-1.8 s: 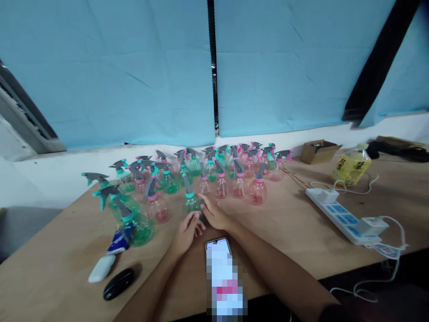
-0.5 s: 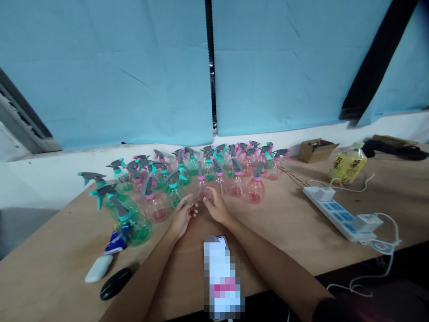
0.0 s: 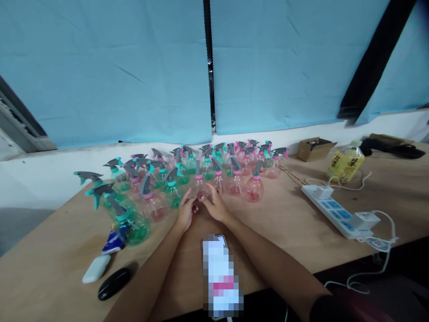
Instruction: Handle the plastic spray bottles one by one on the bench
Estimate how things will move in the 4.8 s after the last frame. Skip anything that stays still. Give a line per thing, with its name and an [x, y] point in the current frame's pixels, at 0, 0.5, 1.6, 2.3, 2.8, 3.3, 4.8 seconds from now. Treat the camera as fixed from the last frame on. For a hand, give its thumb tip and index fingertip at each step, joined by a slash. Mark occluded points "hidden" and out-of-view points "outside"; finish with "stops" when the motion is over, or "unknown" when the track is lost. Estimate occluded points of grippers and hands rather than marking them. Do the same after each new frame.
pink spray bottle: [200, 188] [208, 198] [213, 211] [213, 212] [213, 211] [213, 211] [202, 191]
left hand: [196, 198]/[191, 188] [199, 203]/[199, 206] [201, 204]/[201, 210] [201, 205]/[202, 211] [201, 205]/[202, 212] [201, 206]/[202, 212] [199, 203]/[200, 198]
right hand: [204, 198]/[206, 184] [202, 197]/[208, 188] [206, 198]/[198, 193] [207, 200]/[199, 196] [207, 199]/[200, 195] [207, 198]/[200, 194] [211, 201]/[205, 183]

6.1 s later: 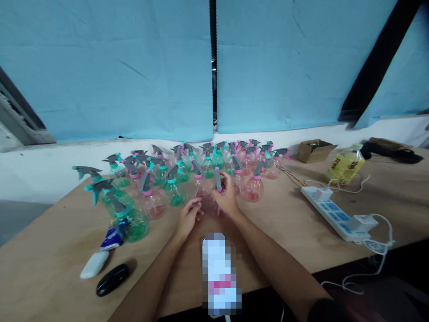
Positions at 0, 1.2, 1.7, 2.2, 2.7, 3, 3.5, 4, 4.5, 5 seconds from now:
pink spray bottle: [219, 196] [211, 208] [211, 208] [211, 208] [211, 208] [213, 203] [222, 188] [217, 182] stops
right hand: [213, 189]/[219, 174] [206, 198]/[204, 199] [207, 198]/[204, 198] [207, 198]/[206, 198] [207, 197]/[205, 197] [208, 191]/[206, 191] [220, 187]/[223, 174] [217, 189]/[222, 181] [223, 186]/[229, 175] [226, 186]/[230, 176]

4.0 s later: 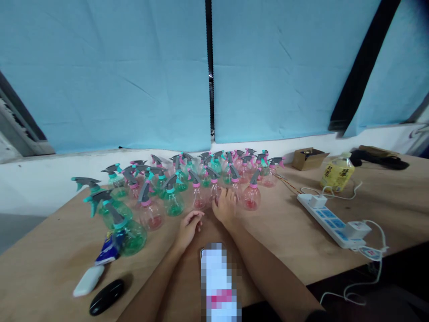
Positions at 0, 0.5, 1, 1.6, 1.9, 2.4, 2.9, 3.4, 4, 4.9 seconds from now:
pink spray bottle: [236, 190] [236, 190] [233, 189] [231, 195] [222, 205] [216, 217] [216, 217] [216, 217] [215, 217] [232, 196]
right hand: [216, 198]/[221, 190] [221, 195]/[227, 184] [225, 195]/[228, 185] [224, 191]/[232, 186] [217, 196]/[222, 181] [209, 208]/[203, 206] [210, 209]/[204, 207] [209, 209]/[205, 209] [209, 208]/[205, 207] [227, 192]/[234, 180]

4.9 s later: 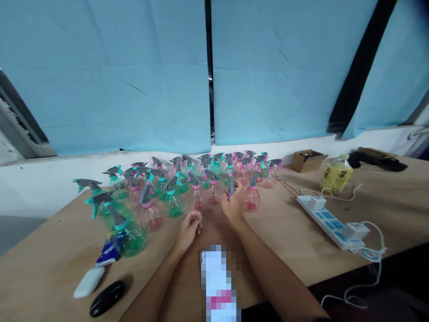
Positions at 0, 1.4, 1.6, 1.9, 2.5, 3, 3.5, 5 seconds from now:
pink spray bottle: [251, 197] [251, 197] [252, 194] [248, 196] [219, 214] [215, 220] hidden [214, 220]
right hand: [227, 194]/[234, 181] [238, 190]/[249, 177] [245, 186]/[261, 175] [243, 189]/[259, 177] [214, 204]/[209, 202] [208, 210]/[204, 210] unknown

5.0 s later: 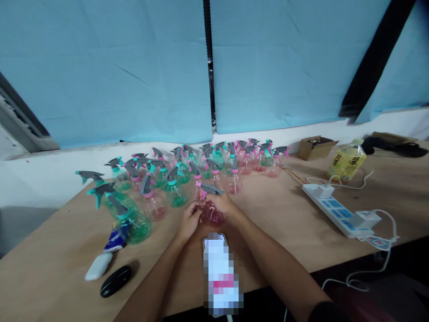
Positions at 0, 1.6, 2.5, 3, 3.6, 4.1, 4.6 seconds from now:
pink spray bottle: [215, 209] [253, 189] stops
green spray bottle: [135, 224] [132, 218] [195, 215] [208, 208] stops
left hand: [204, 208]/[204, 207] [153, 199]/[107, 203] [192, 206]/[178, 193] [198, 207]/[188, 192] [198, 208]/[200, 210] stops
right hand: [207, 198]/[206, 197] [247, 186]/[257, 172] [213, 207]/[214, 185] [196, 196]/[191, 187] [204, 198]/[195, 195] stops

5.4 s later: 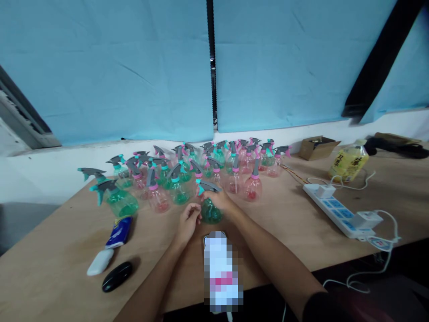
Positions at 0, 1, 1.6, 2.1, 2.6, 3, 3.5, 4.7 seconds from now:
green spray bottle: [211, 207] [163, 213] [138, 218] [132, 219] stops
pink spray bottle: [158, 197] [158, 197] [158, 197] [158, 197] [156, 196] [158, 197] [160, 199] [197, 207]
left hand: [201, 208]/[200, 210] [195, 211]/[197, 212] [162, 204]/[151, 199] [153, 202]/[145, 199] [169, 200]/[150, 192] [175, 201]/[151, 193] [175, 202]/[151, 194] [192, 204]/[193, 195]
right hand: [203, 195]/[196, 192] [189, 210]/[181, 209] [197, 197]/[186, 203] [200, 194]/[191, 206] [200, 194]/[192, 208] [199, 194]/[191, 209] [200, 195]/[191, 209] [195, 203]/[196, 185]

